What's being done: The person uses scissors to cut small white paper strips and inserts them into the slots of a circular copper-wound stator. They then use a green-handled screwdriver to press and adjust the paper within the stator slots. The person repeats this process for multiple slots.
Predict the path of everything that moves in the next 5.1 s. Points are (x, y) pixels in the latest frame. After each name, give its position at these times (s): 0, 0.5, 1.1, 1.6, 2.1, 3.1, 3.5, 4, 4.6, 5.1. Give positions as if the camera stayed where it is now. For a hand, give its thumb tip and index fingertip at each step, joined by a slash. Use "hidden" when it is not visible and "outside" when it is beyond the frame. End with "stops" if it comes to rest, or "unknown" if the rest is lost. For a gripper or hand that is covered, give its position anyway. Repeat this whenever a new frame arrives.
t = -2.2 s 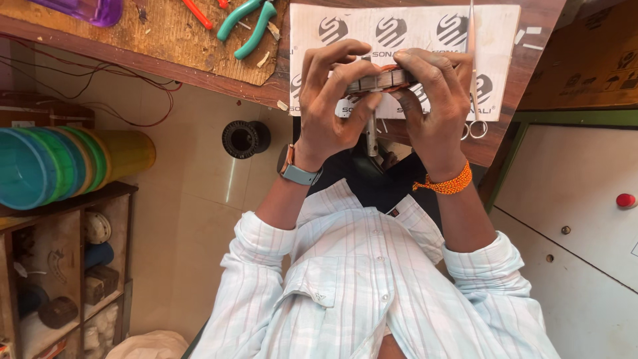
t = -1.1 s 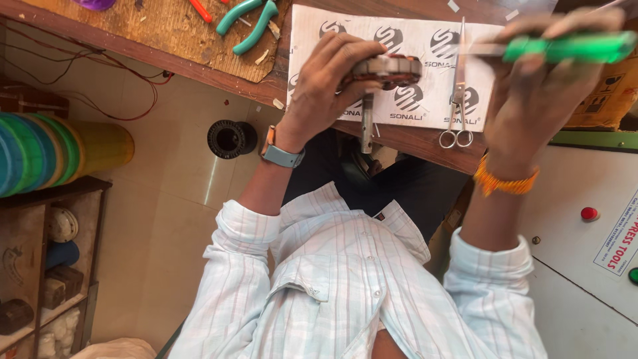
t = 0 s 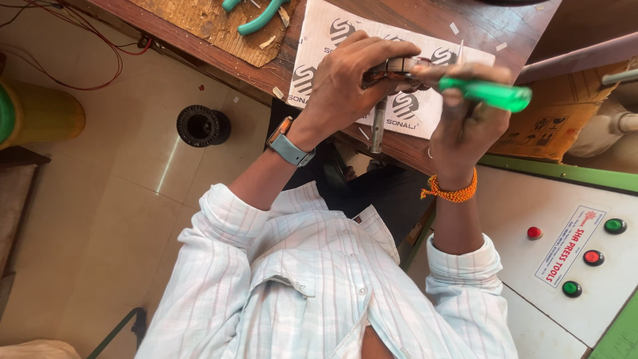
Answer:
copper-wound stator: (392, 72) (393, 62) (389, 72) (380, 54) (388, 65) (391, 71) (388, 76) (385, 78) (386, 83) (380, 92)
green-handled screwdriver: (467, 90) (468, 84) (464, 80) (544, 97) (472, 127) (420, 106) (412, 107) (406, 112) (407, 114) (408, 104)
left hand: (404, 89)/(414, 47) (403, 79)/(410, 39) (408, 86)/(419, 44) (373, 66)/(392, 17) (379, 80)/(395, 44) (383, 89)/(397, 52) (385, 94)/(400, 63) (384, 92)/(403, 60) (381, 93)/(402, 65) (379, 100)/(400, 78)
right hand: (451, 92)/(459, 69) (454, 85)/(465, 61) (454, 89)/(461, 63) (519, 107)/(544, 87) (490, 128)/(484, 104) (415, 114)/(417, 92) (409, 117)/(412, 97) (404, 121)/(405, 97) (403, 122)/(403, 100) (419, 134)/(410, 95)

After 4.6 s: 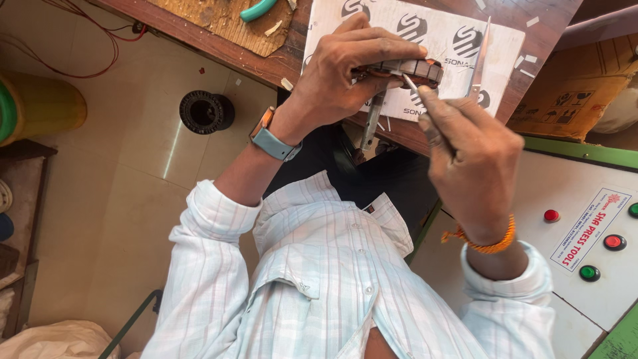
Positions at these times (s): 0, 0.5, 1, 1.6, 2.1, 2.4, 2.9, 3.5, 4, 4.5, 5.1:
copper-wound stator: (401, 70) (394, 81) (402, 75) (402, 62) (413, 61) (410, 70) (413, 73) (421, 56) (425, 64) (425, 66) (420, 56)
green-handled screwdriver: (427, 108) (429, 97) (439, 99) (419, 87) (428, 83) (444, 82) (544, 44) (517, 90) (577, 55) (572, 78) (507, 107)
left hand: (395, 81)/(420, 50) (392, 89)/(417, 64) (401, 89)/(419, 54) (400, 73)/(417, 36) (404, 72)/(427, 37) (404, 78)/(429, 53) (409, 87)/(431, 55) (413, 68)/(425, 23) (417, 79)/(430, 44) (418, 80)/(429, 48) (409, 75)/outside
right hand: (421, 116)/(422, 91) (441, 129)/(431, 86) (449, 117)/(444, 91) (425, 115)/(424, 89) (435, 110)/(432, 84) (459, 93)/(458, 75) (556, 46)/(537, 40) (501, 104)/(532, 54) (524, 79)/(561, 30) (569, 89)/(536, 52) (491, 110)/(474, 101)

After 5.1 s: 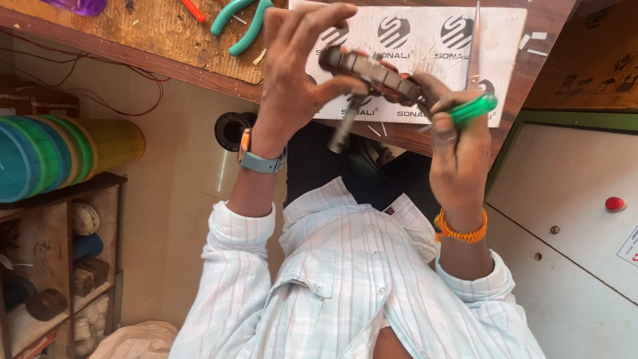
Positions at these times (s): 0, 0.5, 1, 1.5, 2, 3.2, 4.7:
copper-wound stator: (371, 76) (346, 64) (351, 81) (358, 102) (358, 101) (359, 94) (382, 95)
green-handled screwdriver: (464, 113) (398, 143) (452, 145) (473, 131) (464, 103) (465, 94) (466, 108)
left hand: (367, 93)/(346, 11) (354, 99)/(324, 35) (359, 98)/(316, 34) (368, 116)/(344, 46) (372, 119)/(343, 44) (377, 106)/(372, 71) (375, 113)/(398, 71)
right hand: (442, 119)/(436, 109) (392, 155)/(371, 139) (442, 159)/(451, 123) (455, 149)/(481, 100) (439, 117)/(460, 84) (453, 104)/(462, 80) (441, 119)/(455, 94)

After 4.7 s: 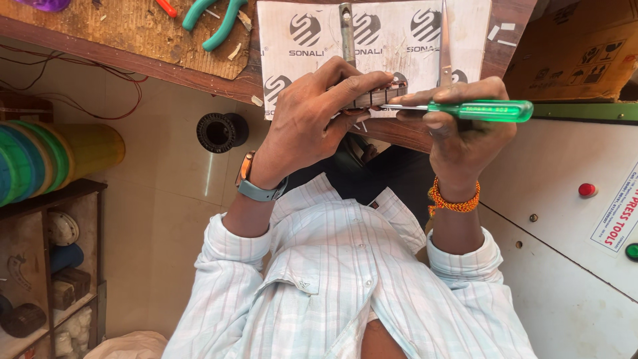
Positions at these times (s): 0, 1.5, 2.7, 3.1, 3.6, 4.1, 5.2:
copper-wound stator: (371, 97) (372, 83) (362, 97) (367, 96) (368, 95) (368, 101) (366, 95)
green-handled screwdriver: (459, 110) (440, 37) stops
left hand: (364, 115)/(388, 73) (356, 106)/(369, 61) (358, 105)/(361, 71) (356, 108)/(360, 76) (364, 113)/(366, 80) (364, 109)/(367, 75) (363, 127)/(326, 47)
right hand: (433, 123)/(447, 95) (433, 58)/(437, 46) (377, 84)/(376, 103) (375, 100)/(378, 102) (377, 125)/(378, 105) (383, 91)/(385, 105) (445, 162)/(435, 154)

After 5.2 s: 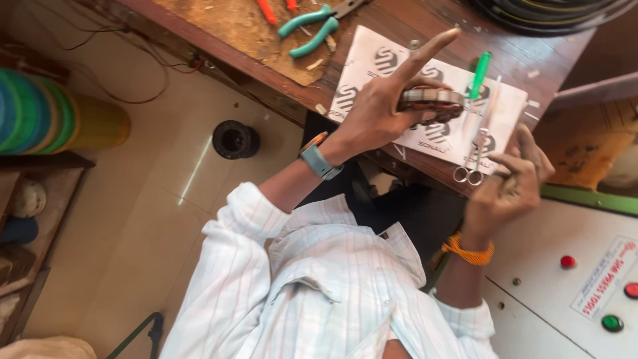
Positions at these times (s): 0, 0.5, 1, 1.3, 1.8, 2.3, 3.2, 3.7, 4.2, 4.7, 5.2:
copper-wound stator: (429, 103) (401, 87) (378, 72) stops
steel scissors: (482, 135) (488, 150) (501, 159) (501, 154) (429, 140) (418, 117) (451, 146) (520, 171) (493, 160) (502, 162) (466, 151)
small white paper piece: hidden hidden hidden hidden hidden hidden (204, 48) (412, 150) (421, 157) (431, 155) (422, 143)
right hand: (495, 162)/(489, 153) (463, 188)/(493, 189) (476, 197)/(496, 188) (476, 199)/(492, 183) (428, 161)/(438, 144) (427, 146)/(440, 128) (456, 192)/(487, 151) (455, 187)/(459, 168) (426, 164)/(439, 152) (428, 150)/(446, 148) (409, 193)/(417, 165)

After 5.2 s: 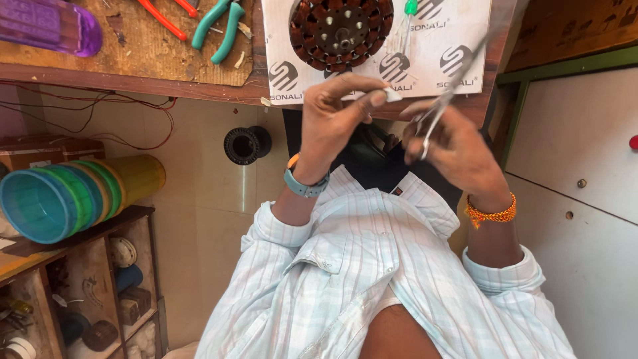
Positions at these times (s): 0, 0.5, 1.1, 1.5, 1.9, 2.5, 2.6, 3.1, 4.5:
steel scissors: (459, 78) (393, 137) (392, 133) (395, 139) (393, 134) (391, 137) (392, 137) (506, 101) (508, 116)
small white paper piece: (392, 95) (372, 105) (368, 103) (374, 107) (371, 107) (368, 109) (368, 109) (382, 113) (411, 115)
left hand: (382, 98)/(385, 87) (368, 97)/(368, 95) (364, 94)/(364, 99) (369, 98)/(369, 101) (368, 98)/(367, 102) (365, 99)/(366, 102) (365, 100)/(367, 103) (373, 107)/(376, 110) (402, 117)/(398, 114)
right hand: (403, 151)/(403, 117) (399, 206)/(380, 166) (401, 196)/(383, 165) (399, 208)/(379, 167) (401, 203)/(381, 162) (397, 200)/(382, 165) (397, 199)/(384, 168) (419, 144)/(424, 104) (411, 115)/(434, 107)

